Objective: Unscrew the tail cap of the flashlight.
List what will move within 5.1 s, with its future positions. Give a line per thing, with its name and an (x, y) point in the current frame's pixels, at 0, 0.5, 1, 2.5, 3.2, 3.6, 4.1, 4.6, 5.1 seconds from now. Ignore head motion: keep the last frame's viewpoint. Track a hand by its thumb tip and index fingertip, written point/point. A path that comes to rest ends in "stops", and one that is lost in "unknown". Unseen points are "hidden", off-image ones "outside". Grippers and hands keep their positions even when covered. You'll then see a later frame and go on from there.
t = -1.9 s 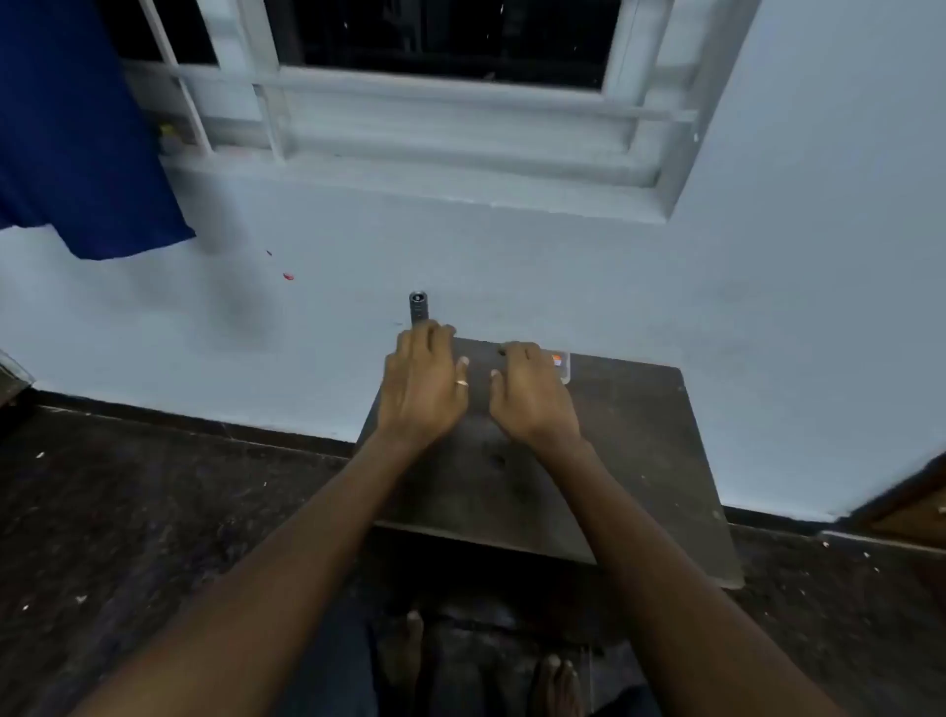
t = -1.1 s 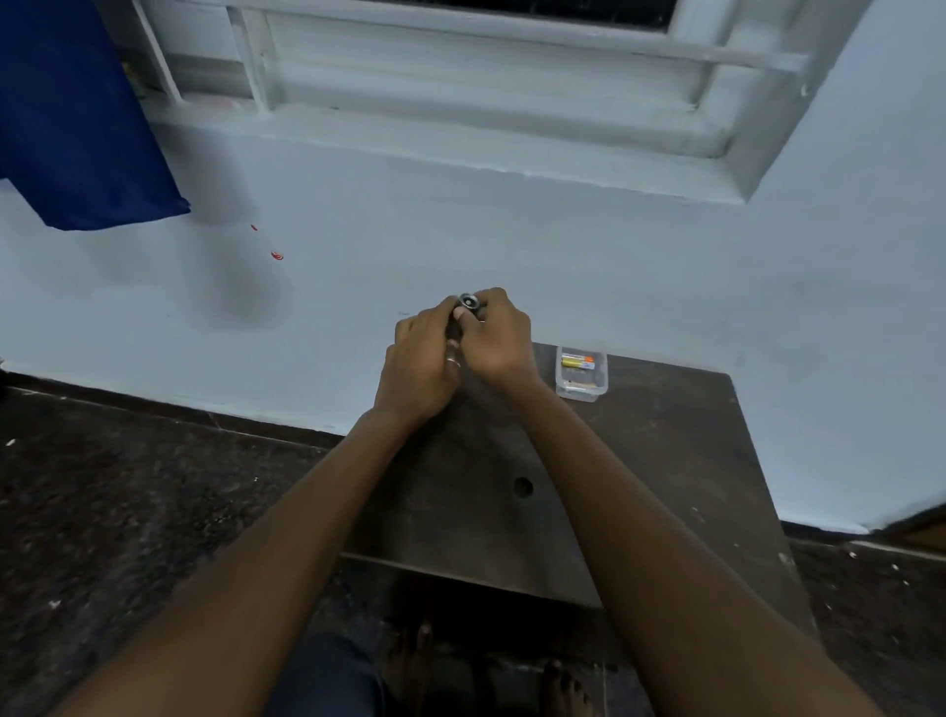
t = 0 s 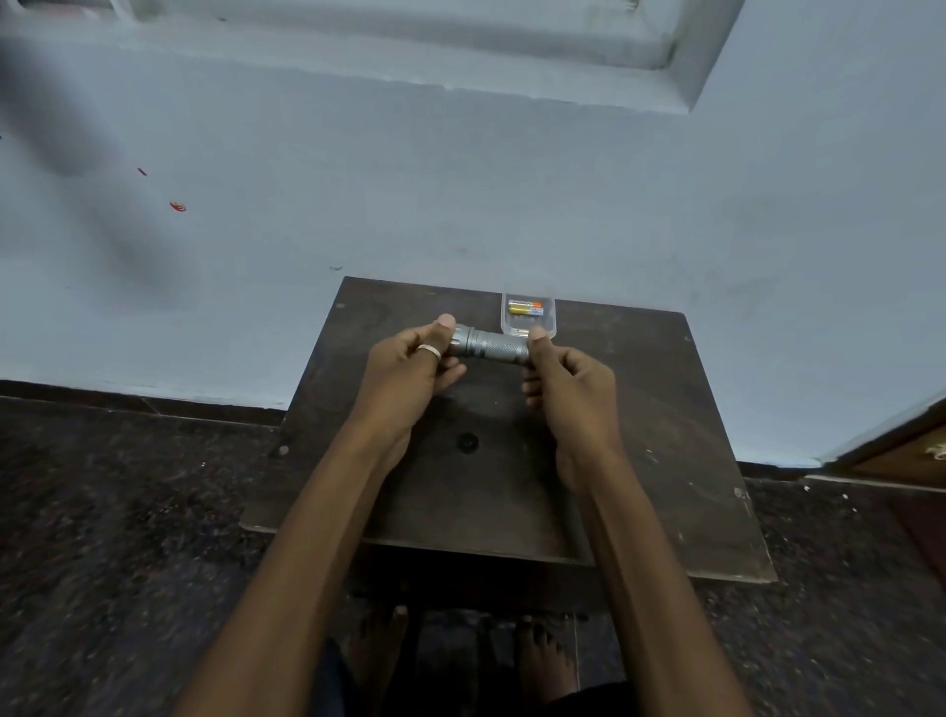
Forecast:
left hand: (447, 316)/(459, 332) (431, 317)/(444, 342) (432, 315)/(444, 336) (434, 319)/(448, 337) (431, 319)/(443, 336) stops
right hand: (539, 328)/(522, 360) (515, 351)/(515, 333) (521, 343)/(516, 339) (523, 353)/(524, 339) (526, 333)/(514, 352) (517, 363)/(514, 338) (516, 360)/(511, 341) (516, 353)/(512, 349) (515, 347)/(509, 356)

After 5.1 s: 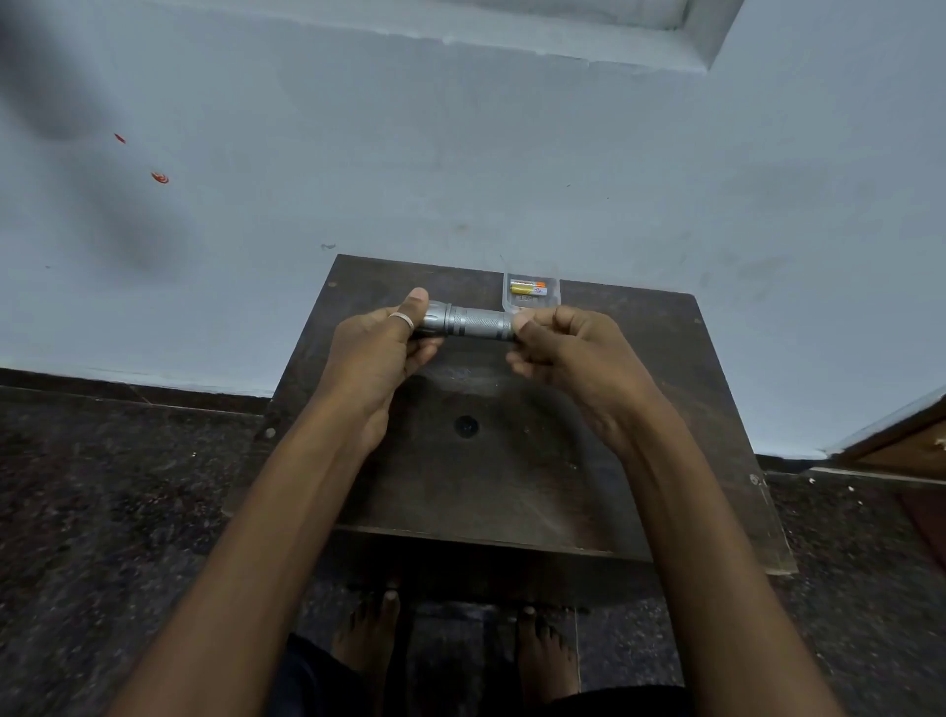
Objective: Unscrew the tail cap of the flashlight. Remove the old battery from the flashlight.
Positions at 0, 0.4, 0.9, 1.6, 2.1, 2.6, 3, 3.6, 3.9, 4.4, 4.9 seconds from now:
silver flashlight body: (464, 321) (466, 322) (462, 321) (388, 280) (389, 283) (449, 289) (463, 276) (465, 312) (465, 305) (471, 294) (471, 317)
silver tail cap: (519, 327) (524, 328) (523, 327) (427, 341) (414, 341) stops
black battery holder: hidden hidden hidden hidden hidden hidden (519, 299) (525, 285) (523, 279) (576, 267) (571, 278)
left hand: (421, 290)/(436, 311) (423, 291)/(436, 310) (416, 291)/(431, 310) (339, 273)/(352, 278) (339, 276)/(357, 283) (402, 257)/(409, 257) (418, 250)/(409, 227) (464, 340)/(455, 295) (462, 333)/(453, 295) (485, 332)/(466, 300) (486, 352)/(462, 325)
right hand: (517, 323)/(511, 333) (527, 305)/(509, 336) (517, 347)/(516, 316) (418, 357)/(424, 333) (420, 335)/(430, 320) (501, 292)/(490, 298) (517, 290)/(511, 288) (518, 282)/(514, 280) (519, 278)/(518, 274) (592, 257)/(592, 253) (590, 266)/(588, 263)

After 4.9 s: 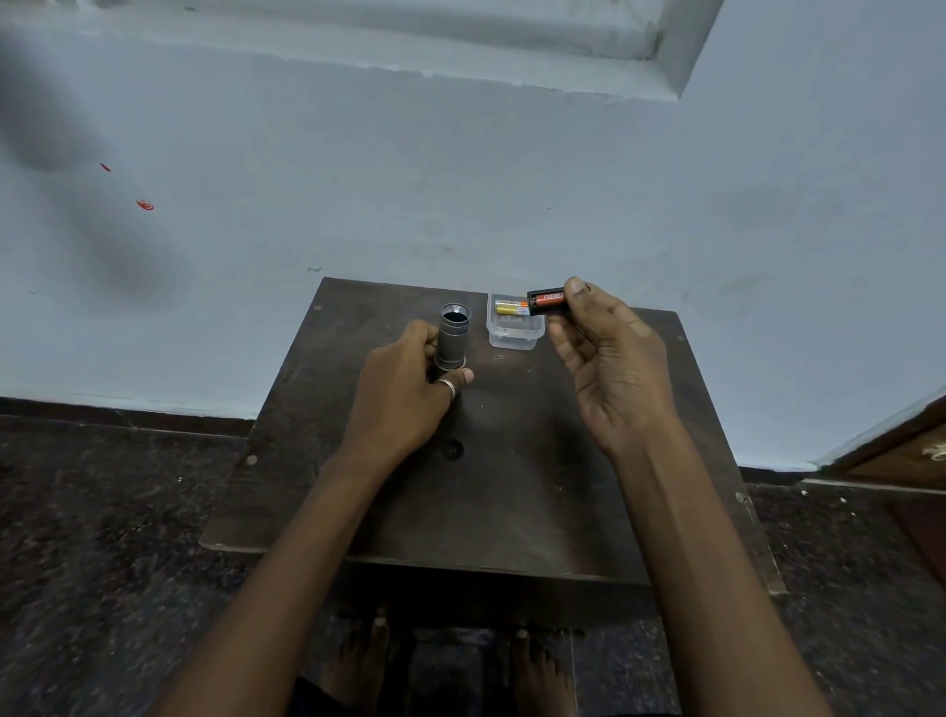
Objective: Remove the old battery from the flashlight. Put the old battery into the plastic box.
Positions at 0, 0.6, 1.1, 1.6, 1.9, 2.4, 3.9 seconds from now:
black battery holder: (551, 300) (524, 336) (521, 367) (506, 357) (502, 358) (502, 360) (494, 354)
red and black battery: (551, 299) (521, 338) (519, 373) (509, 355) (508, 357) (509, 358) (564, 361)
left hand: (470, 373)/(445, 347) (455, 395)/(413, 366) (496, 357)/(528, 390) (498, 351)/(513, 361) (495, 357)/(510, 362) (495, 354)/(509, 364) (483, 348)/(499, 362)
right hand: (569, 288)/(567, 285) (534, 320)/(532, 316) (527, 347)/(530, 343) (508, 370)/(522, 313) (499, 377)/(515, 324) (503, 379)/(518, 325) (560, 362)/(577, 344)

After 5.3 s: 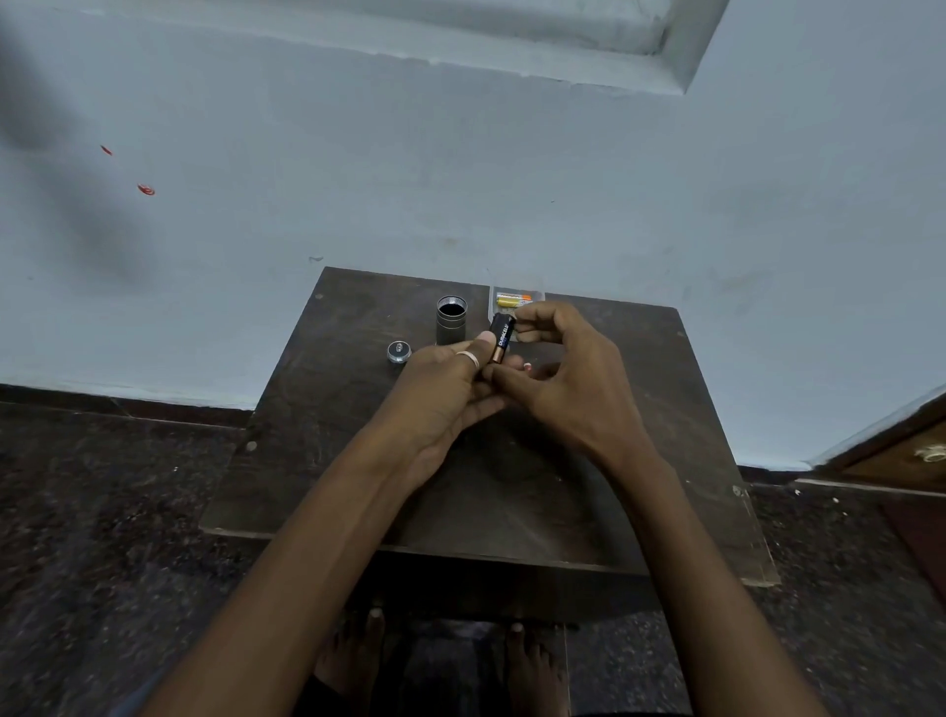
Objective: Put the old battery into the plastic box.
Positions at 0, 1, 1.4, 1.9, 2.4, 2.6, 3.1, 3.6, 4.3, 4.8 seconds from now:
black and copper battery: (503, 342) (509, 348) (511, 350) (504, 348) (560, 366) (551, 367) (531, 370) hidden hidden hidden
right hand: (494, 365)/(514, 311) (511, 369)/(512, 321) (510, 369)/(518, 326) (503, 357)/(504, 329) (564, 328)/(564, 374) (552, 347)/(567, 371) (542, 354)/(547, 364) (503, 371)/(513, 309) (515, 355)/(522, 310) (512, 364)/(522, 314)

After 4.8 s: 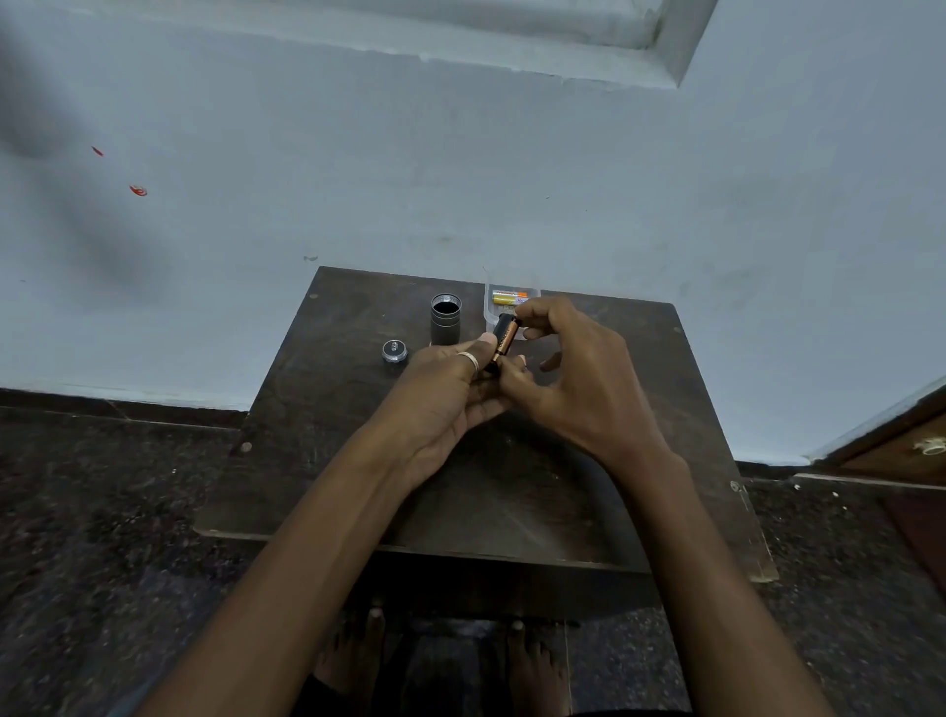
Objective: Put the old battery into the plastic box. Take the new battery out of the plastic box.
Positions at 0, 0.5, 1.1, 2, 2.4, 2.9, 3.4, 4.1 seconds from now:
copper and black battery: (507, 339) (509, 343) (498, 348) (548, 363) (538, 370) stops
right hand: (507, 361)/(517, 311) (504, 368)/(512, 323) (502, 351)/(498, 324) (552, 361)/(556, 371) (557, 349)/(554, 354) (522, 283)/(503, 284) (512, 300)/(497, 295) (510, 331)/(515, 322)

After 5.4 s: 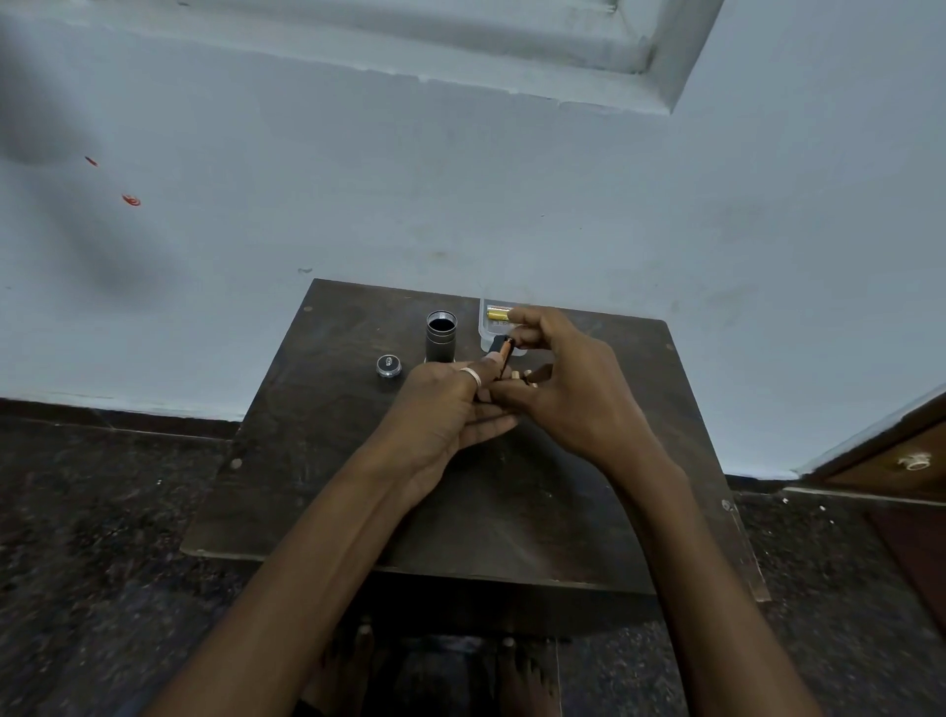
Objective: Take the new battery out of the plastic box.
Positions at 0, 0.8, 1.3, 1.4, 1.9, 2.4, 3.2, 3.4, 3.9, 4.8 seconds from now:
yellow battery: (503, 316) (503, 316) (503, 316) (503, 316) (503, 316) (495, 323) (513, 343) (508, 351) stops
left hand: (503, 353)/(522, 374) (508, 353)/(524, 363) (491, 355)/(522, 360) (493, 356)/(524, 362) (488, 365)/(515, 369) (487, 366)/(522, 372) (496, 363)/(516, 362) (494, 359)/(515, 356) (507, 351)/(522, 354) (503, 358)/(522, 357)
right hand: (487, 387)/(509, 307) (503, 377)/(522, 287) (501, 387)/(533, 283) (502, 389)/(531, 285) (520, 304)/(503, 298) (513, 314)/(503, 312) (522, 329)/(529, 324) (507, 344)/(516, 326) (505, 379)/(508, 334) (508, 384)/(528, 297)

